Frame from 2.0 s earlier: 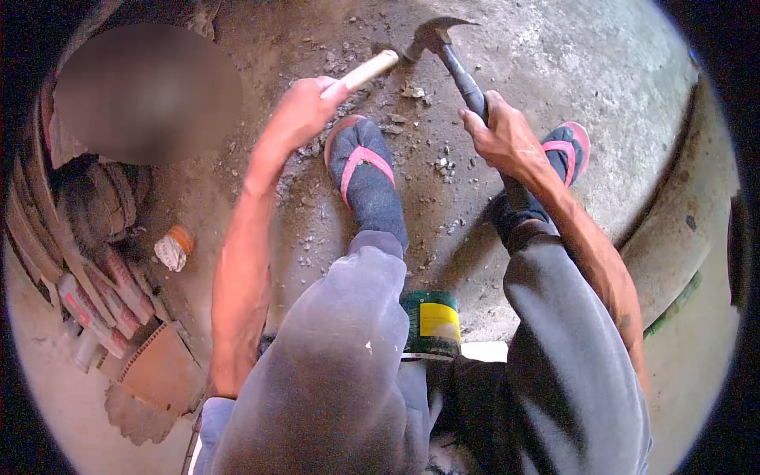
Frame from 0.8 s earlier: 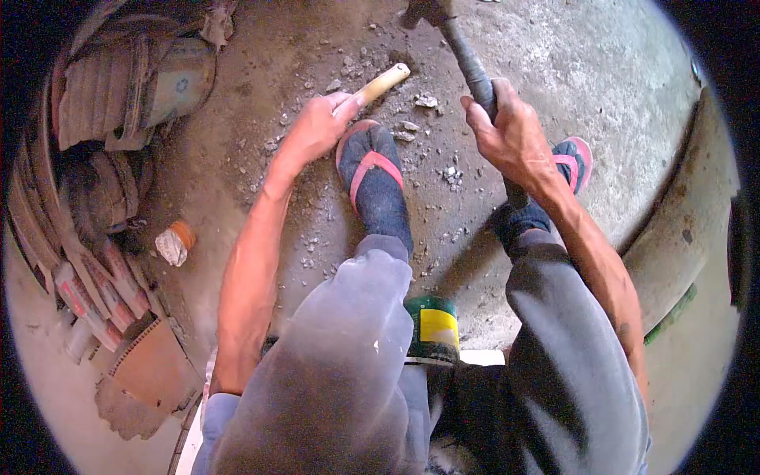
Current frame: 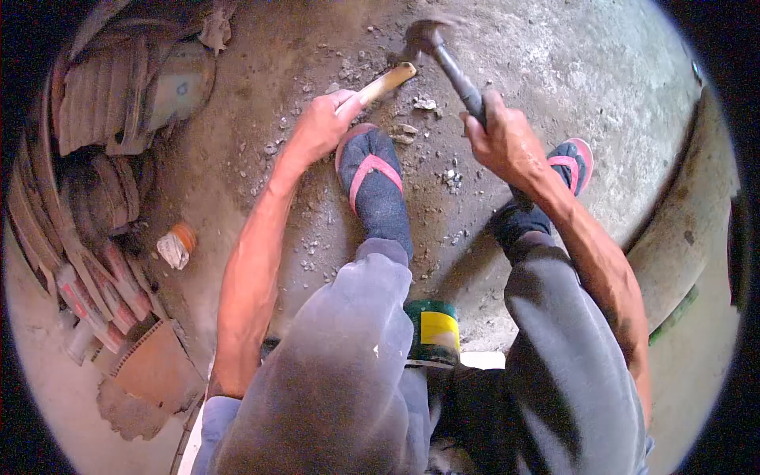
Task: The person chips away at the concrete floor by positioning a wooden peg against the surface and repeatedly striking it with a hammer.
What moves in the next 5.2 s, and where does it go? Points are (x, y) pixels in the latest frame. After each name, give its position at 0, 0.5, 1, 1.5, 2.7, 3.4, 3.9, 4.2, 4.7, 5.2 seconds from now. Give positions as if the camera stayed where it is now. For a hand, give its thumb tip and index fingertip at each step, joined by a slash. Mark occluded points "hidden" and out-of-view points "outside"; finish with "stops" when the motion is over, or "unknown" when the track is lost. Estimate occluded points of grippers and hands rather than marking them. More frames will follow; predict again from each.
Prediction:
claw hammer with dark wrapped handle: (470, 97) (470, 96) (518, 21) (504, 17) (512, 32) (462, 97) (508, 48) (468, 82) (467, 99) (486, 68)
pale wooden peg with metal tip: (379, 87) (377, 90) (372, 82) (372, 83) (371, 80) (369, 85) (373, 79) (372, 84) (374, 88) (363, 83)
right hand: (467, 120)/(486, 111) (469, 125)/(484, 116) (479, 47)/(502, 47) (465, 46)/(489, 52) (482, 53)/(505, 58) (463, 120)/(478, 111) (491, 71)/(512, 74) (463, 106)/(482, 97) (469, 118)/(483, 108) (483, 92)/(500, 90)

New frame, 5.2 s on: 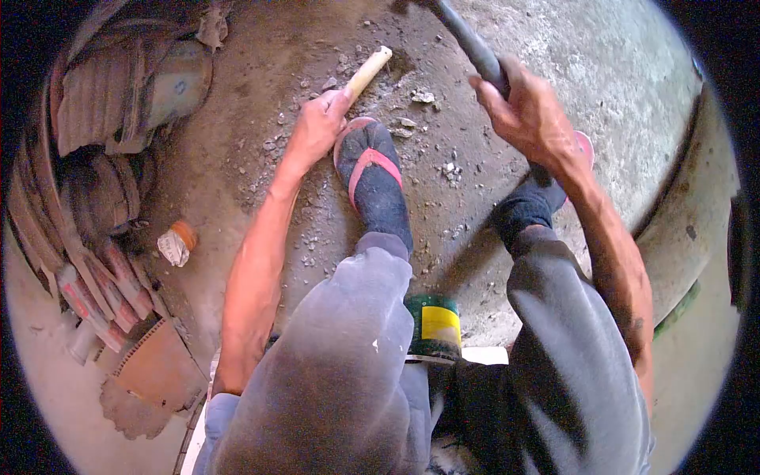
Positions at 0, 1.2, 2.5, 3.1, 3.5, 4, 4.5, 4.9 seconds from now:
claw hammer with dark wrapped handle: (483, 59) (487, 93) (488, 106) (477, 32) (465, 65) (478, 80) (483, 35) (462, 69)
left hand: (349, 93)/(348, 107) (343, 93)/(339, 94) (354, 92)/(351, 92) (357, 90)/(366, 98) (362, 100)/(364, 107) (356, 94)/(354, 104) (348, 93)/(341, 100) (351, 96)/(347, 104)
right hand: (480, 84)/(498, 82) (484, 114)/(499, 117) (486, 129)/(497, 131) (461, 60)/(484, 56) (465, 90)/(486, 87) (476, 100)/(492, 96) (468, 66)/(491, 58) (458, 94)/(473, 84)

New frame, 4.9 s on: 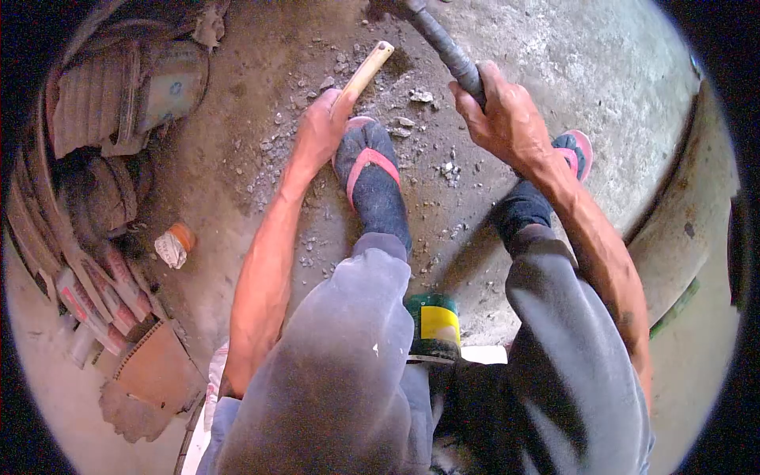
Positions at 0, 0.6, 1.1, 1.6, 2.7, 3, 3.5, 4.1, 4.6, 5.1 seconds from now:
claw hammer with dark wrapped handle: (463, 69) (479, 42) (462, 67) (478, 70) (483, 80) (489, 97) (470, 31) (460, 69) (468, 36) (458, 59)
left hand: (351, 95)/(346, 103) (353, 90)/(358, 97) (359, 98)/(360, 114) (349, 88)/(351, 98) (344, 82)/(358, 105) (351, 89)/(357, 104) (356, 91)/(363, 104) (365, 86)/(360, 104) (353, 85)/(350, 100) (356, 85)/(352, 104)
right hand: (460, 94)/(474, 83) (477, 70)/(494, 68) (462, 88)/(482, 85) (478, 97)/(493, 96) (479, 98)/(496, 99) (481, 112)/(495, 113) (452, 63)/(479, 60) (456, 90)/(475, 94) (451, 56)/(471, 54) (448, 73)/(467, 70)

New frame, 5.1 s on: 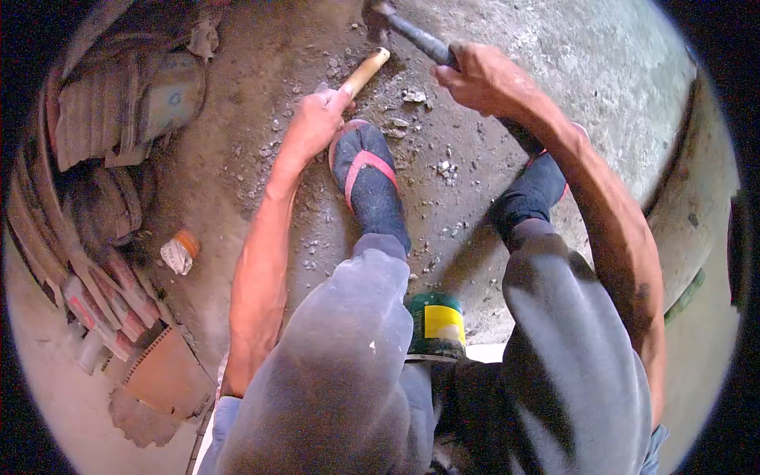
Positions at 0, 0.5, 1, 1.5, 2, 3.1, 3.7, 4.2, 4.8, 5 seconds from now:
claw hammer with dark wrapped handle: (446, 57) (473, 83) (486, 107) (533, 51) (551, 20) (540, 26) (520, 33) (486, 81) (493, 94) (515, 74)
pale wooden peg with metal tip: (360, 76) (353, 77) (368, 61) (374, 61) (380, 65) (384, 68) (383, 68) (379, 75) (370, 78) (359, 63)
left hand: (348, 89)/(346, 108) (339, 92)/(342, 110) (354, 81)/(366, 94) (362, 85)/(351, 92) (369, 89)/(352, 94) (372, 91)/(355, 97) (372, 92)/(353, 98) (368, 96)/(350, 101) (358, 98)/(349, 106) (350, 90)/(346, 103)
right hand: (437, 71)/(457, 67) (461, 96)/(484, 107) (476, 117)/(482, 132) (495, 68)/(513, 75) (503, 44)/(522, 53) (512, 51)/(529, 63) (488, 55)/(514, 67) (481, 108)/(498, 102) (492, 118)/(506, 120) (502, 97)/(518, 107)

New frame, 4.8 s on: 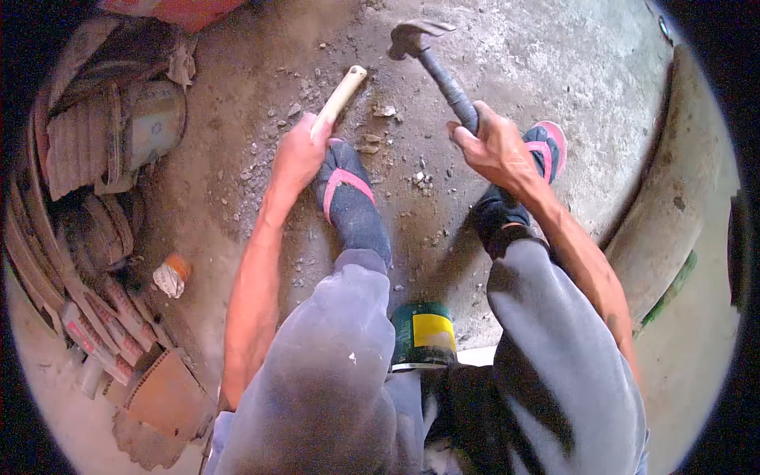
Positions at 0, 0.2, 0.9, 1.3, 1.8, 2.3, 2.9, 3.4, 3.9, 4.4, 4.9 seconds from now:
claw hammer with dark wrapped handle: (458, 102) (476, 80) (423, 55) (428, 68) (452, 5) outside outside (469, 7) (433, 36) (428, 79) (427, 78)
pale wooden peg with metal tip: (338, 97) (326, 85) (335, 80) stops
left hand: (328, 119)/(320, 127) (319, 112)/(317, 124) (330, 110)/(321, 119) (330, 106)/(317, 113) (332, 106)/(318, 113) (335, 105)/(319, 114) (334, 102)/(320, 113) (335, 99)/(319, 108) (333, 104)/(322, 114) stops
right hand: (458, 127)/(473, 127) (464, 105)/(482, 112) (421, 82)/(443, 76) (424, 92)/(438, 81) (395, 36)/(425, 31) outside outside (418, 4)/(449, 4) (424, 60)/(447, 56) (426, 104)/(446, 95) (423, 97)/(436, 83)

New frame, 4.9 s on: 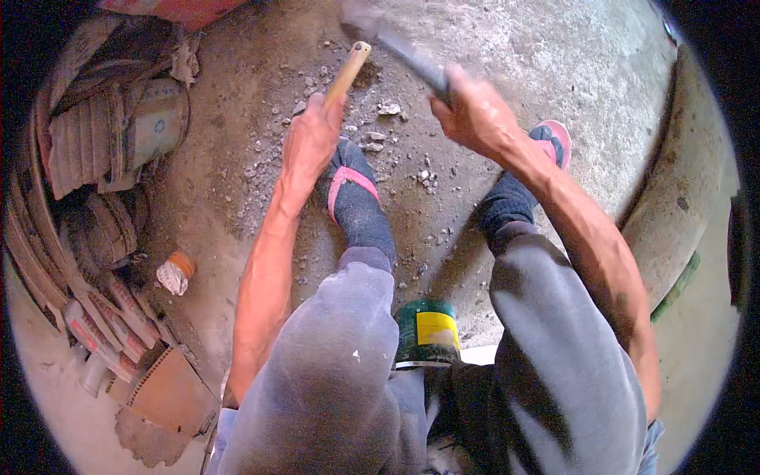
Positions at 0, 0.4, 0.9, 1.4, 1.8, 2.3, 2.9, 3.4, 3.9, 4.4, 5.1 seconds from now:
claw hammer with dark wrapped handle: (432, 76) (503, 19) (454, 102) (456, 104) (457, 104) (458, 106) (455, 55) (445, 67) (466, 107) (465, 106) (437, 86)
pale wooden peg with metal tip: (344, 76) (345, 76) (346, 75) (339, 59) (343, 87) (340, 79) (346, 85) (346, 86) (323, 65) (344, 84) (344, 85)
left hand: (338, 100)/(325, 113) (342, 100)/(325, 109) (340, 96)/(325, 106) (334, 69)/(316, 88) (337, 110)/(323, 121) (328, 106)/(325, 121) (338, 111)/(328, 117) (338, 109)/(329, 119) (312, 82)/(305, 103) (337, 107)/(324, 114) (338, 107)/(327, 116)
right hand: (428, 96)/(441, 81) outside (452, 125)/(468, 117) (451, 125)/(466, 121) (453, 127)/(469, 122) (454, 128)/(469, 119) (427, 83)/(455, 74) (431, 88)/(449, 78) (459, 128)/(475, 129) (459, 127)/(475, 125) (432, 111)/(448, 102)

